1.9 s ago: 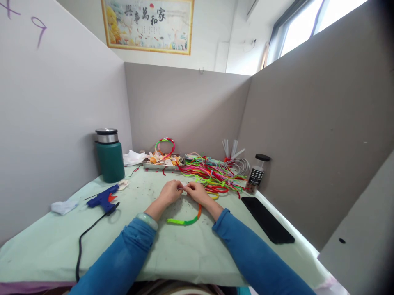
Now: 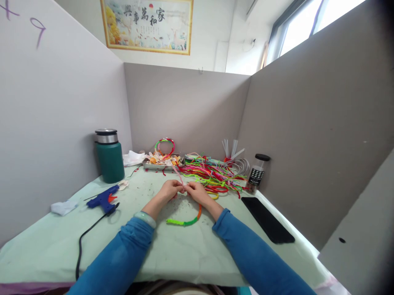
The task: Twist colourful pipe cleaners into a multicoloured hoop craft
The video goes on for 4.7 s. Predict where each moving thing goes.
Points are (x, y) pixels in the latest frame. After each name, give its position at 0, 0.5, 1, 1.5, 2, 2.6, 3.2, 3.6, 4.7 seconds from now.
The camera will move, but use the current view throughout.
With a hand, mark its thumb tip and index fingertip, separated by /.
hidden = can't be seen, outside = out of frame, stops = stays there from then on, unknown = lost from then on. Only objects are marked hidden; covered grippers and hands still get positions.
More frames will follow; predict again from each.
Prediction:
pale pink pipe cleaner: (181, 180) (179, 182) (181, 185) (181, 186) (182, 198) (182, 193) (184, 188) (184, 187) (183, 180)

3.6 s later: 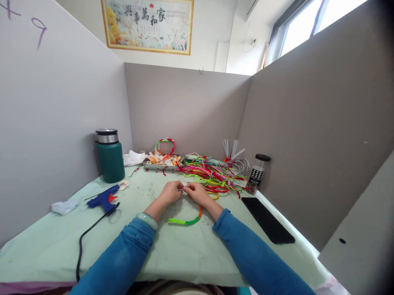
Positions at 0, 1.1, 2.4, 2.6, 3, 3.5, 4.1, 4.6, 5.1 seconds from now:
pale pink pipe cleaner: (184, 188) (183, 181) (185, 181) (185, 184) (185, 184) (184, 183) (186, 192) (182, 198) (181, 198)
left hand: (181, 192)/(184, 189) (184, 188)/(184, 187) (183, 189)/(184, 187) (184, 190)/(184, 188) (183, 189)/(184, 189) (185, 185)/(183, 187) (187, 186)/(183, 188) (188, 189)/(183, 188) (183, 190)/(184, 188)

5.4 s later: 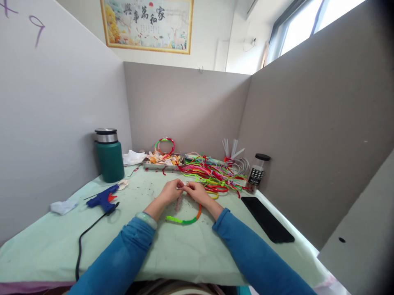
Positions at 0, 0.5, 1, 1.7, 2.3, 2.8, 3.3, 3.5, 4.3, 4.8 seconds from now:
pale pink pipe cleaner: (181, 196) (182, 191) (183, 189) (183, 189) (182, 190) (181, 185) stops

